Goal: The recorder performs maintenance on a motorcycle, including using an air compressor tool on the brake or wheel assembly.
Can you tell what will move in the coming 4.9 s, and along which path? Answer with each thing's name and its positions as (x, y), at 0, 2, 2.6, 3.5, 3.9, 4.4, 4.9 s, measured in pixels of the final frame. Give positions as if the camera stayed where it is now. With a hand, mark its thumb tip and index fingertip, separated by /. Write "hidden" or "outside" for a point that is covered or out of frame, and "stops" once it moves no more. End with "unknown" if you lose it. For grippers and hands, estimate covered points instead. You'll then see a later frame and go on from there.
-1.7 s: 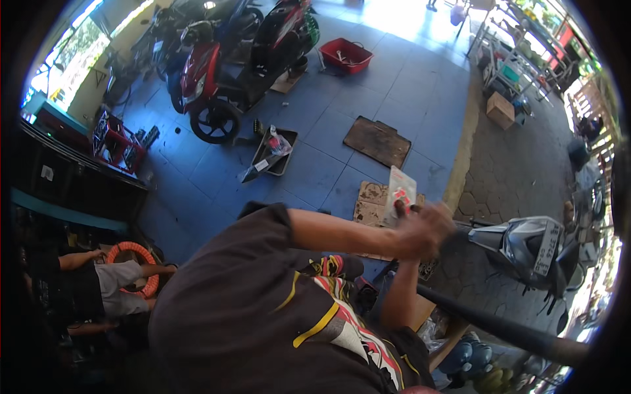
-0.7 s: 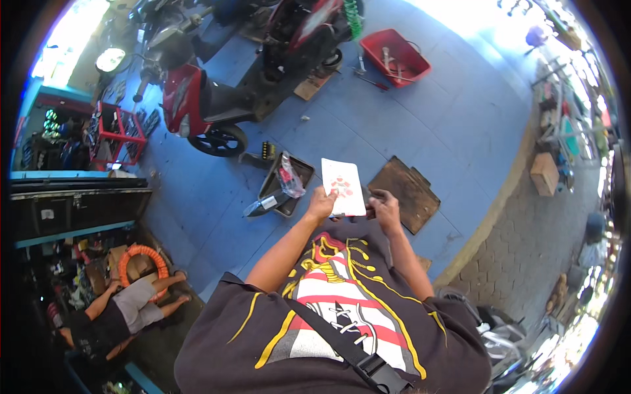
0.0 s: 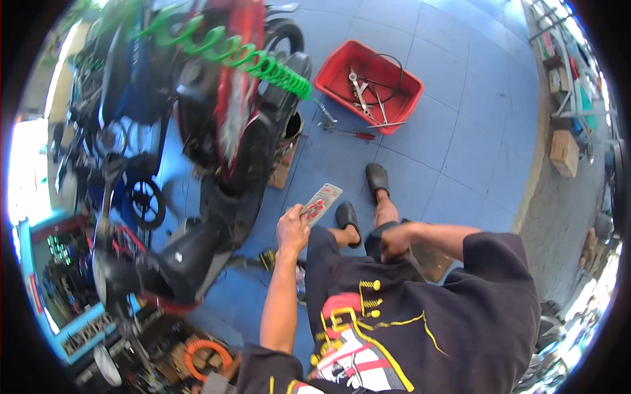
blister pack of red rollers: (320, 204) (290, 144) (286, 138) stops
T-handle socket wrench: hidden hidden (390, 114) (303, 147) (307, 145) stops
left hand: (304, 215)/(303, 214) (276, 151)/(273, 148) (271, 143)/(264, 144) (269, 145)/(266, 139) (270, 144)/(267, 147) stops
right hand: (386, 250)/(384, 246) (358, 85)/(360, 81) (364, 92)/(366, 87) (286, 146)/(281, 139) (288, 142)/(286, 139) (290, 142)/(289, 139) (294, 146)/(294, 145)

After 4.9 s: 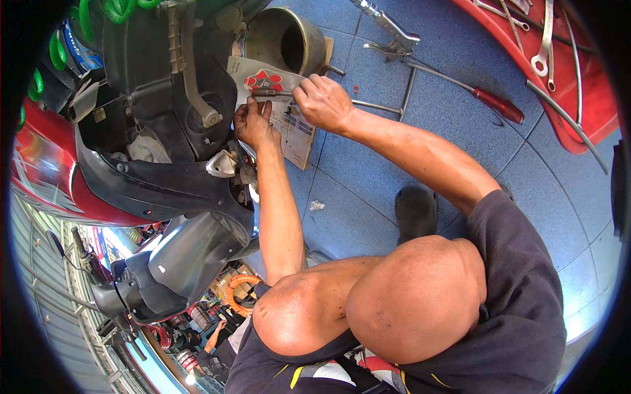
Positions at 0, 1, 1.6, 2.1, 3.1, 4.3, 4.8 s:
T-handle socket wrench: (345, 101) (326, 100) (325, 99) (330, 98) (347, 104) (367, 112) (367, 112)
metal air blow gun: (396, 35) (396, 35) (396, 35) (396, 35) (550, 65) hidden hidden
left hand: (251, 99)/(248, 105) (349, 116)/(342, 112) (371, 113)/(354, 104) (369, 117)/(348, 104) (376, 132)/(371, 129) outside/(121, 391) unknown
right hand: (302, 101)/(305, 97) (289, 94)/(290, 87) (287, 94)/(289, 86) (291, 102)/(293, 84) (535, 35)/(540, 22) unknown

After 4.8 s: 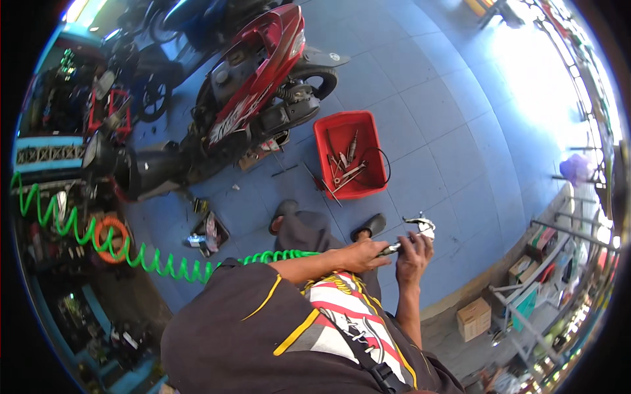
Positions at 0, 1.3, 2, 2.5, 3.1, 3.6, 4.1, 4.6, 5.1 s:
metal air blow gun: (414, 232) outside (319, 10) (296, 61) (284, 56) hidden hidden hidden hidden
green coiled air hose: (177, 266) (358, 47) (318, 28) (304, 20) (298, 35) (307, 45) hidden hidden hidden
left hand: (387, 263)/(387, 245) (403, 3)/(387, 15) outside (301, 17)/(290, 27) (297, 44)/(299, 57) (290, 69)/(291, 67) (174, 86)/(177, 91) (134, 115)/(137, 124) (123, 140)/(127, 146)
right hand: (405, 247)/(406, 234) outside (312, 6)/(312, 8) (291, 58)/(294, 56) (307, 47)/(307, 47) (210, 11)/(207, 12) (163, 83)/(166, 84) (158, 92)/(161, 92) (132, 109)/(134, 105)

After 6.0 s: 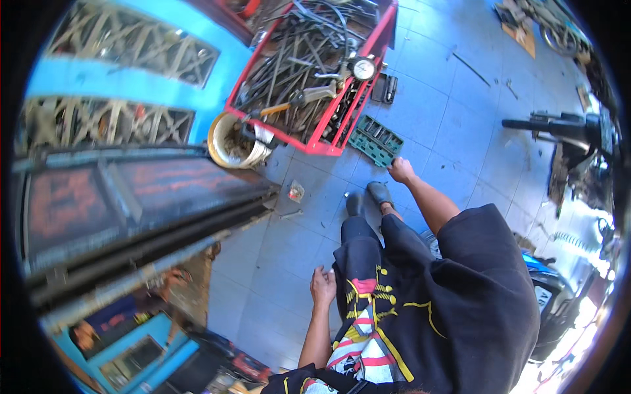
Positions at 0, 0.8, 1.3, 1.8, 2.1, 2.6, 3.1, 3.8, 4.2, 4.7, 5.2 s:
dark-handled pliers: hidden (332, 107) (370, 103) (387, 111) (390, 114) (402, 115) (404, 118) (405, 119) (403, 118) (396, 113) (385, 119)
black-handled screwdriver: hidden hidden hidden hidden hidden hidden hidden hidden (317, 126) (293, 175) (355, 158)
left hand: (334, 273)/(325, 268) (344, 179)/(329, 170) (338, 178)/(324, 169) (335, 177)/(329, 170) (314, 156)/(312, 156) (331, 112)/(331, 106) (319, 98)/(315, 90) (317, 98)/(314, 99) (313, 128)/(309, 125) (292, 180)/(283, 174) (367, 162)/(357, 152)
right hand: (387, 166)/(394, 165) (338, 122)/(336, 121) (377, 108)/(376, 101) (390, 120)/(391, 111) (394, 120)/(392, 116) (402, 121)/(403, 121) (406, 125)/(407, 124) (408, 126)/(409, 126) (408, 125)/(408, 124) (401, 123)/(401, 117) (390, 128)/(391, 123)

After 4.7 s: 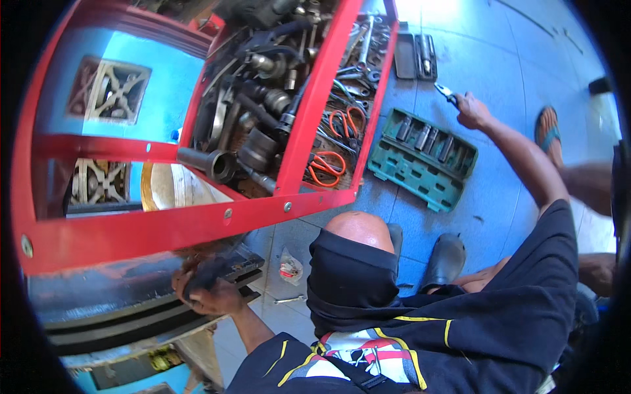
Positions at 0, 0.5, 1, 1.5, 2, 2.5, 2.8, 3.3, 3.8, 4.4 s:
dark-handled pliers: (449, 96) (431, 111) (468, 279) outside outside hidden hidden hidden hidden hidden
black-handled screwdriver: (205, 276) (353, 234) hidden hidden hidden hidden hidden hidden hidden hidden
left hand: (193, 292)/(184, 274) (404, 245)/(360, 209) unknown
right hand: (462, 113)/(459, 102) (445, 127)/(444, 116) (451, 224)/(444, 216) outside outside unknown

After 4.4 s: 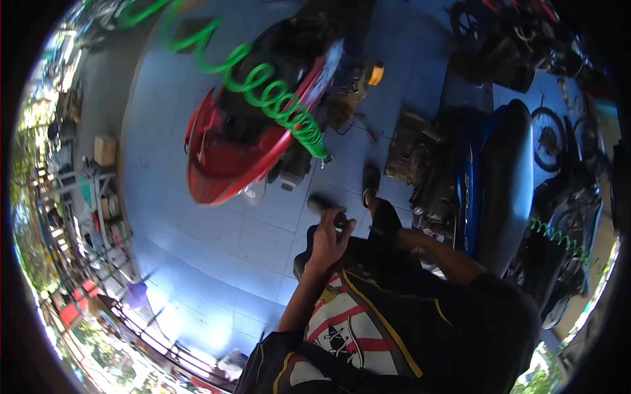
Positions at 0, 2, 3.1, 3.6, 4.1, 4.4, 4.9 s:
dark-handled pliers: hidden (370, 119) (373, 113) (369, 113) (368, 113) (371, 112) (379, 109)
black-handled screwdriver: (340, 222) (346, 98) (342, 91) (343, 91) (343, 93) (343, 92) (364, 117)
left hand: (353, 220)/(343, 210) (364, 105)/(360, 101) (364, 98)/(362, 93) (361, 97)/(360, 92) (364, 94)/(360, 92) (362, 94)/(359, 92) (375, 121)/(376, 118)
right hand: (394, 248)/(396, 242) (364, 129)/(371, 117) (364, 116)/(375, 104) (362, 116)/(372, 103) (362, 116)/(372, 104) (361, 115)/(373, 103) (373, 116)/(383, 107)

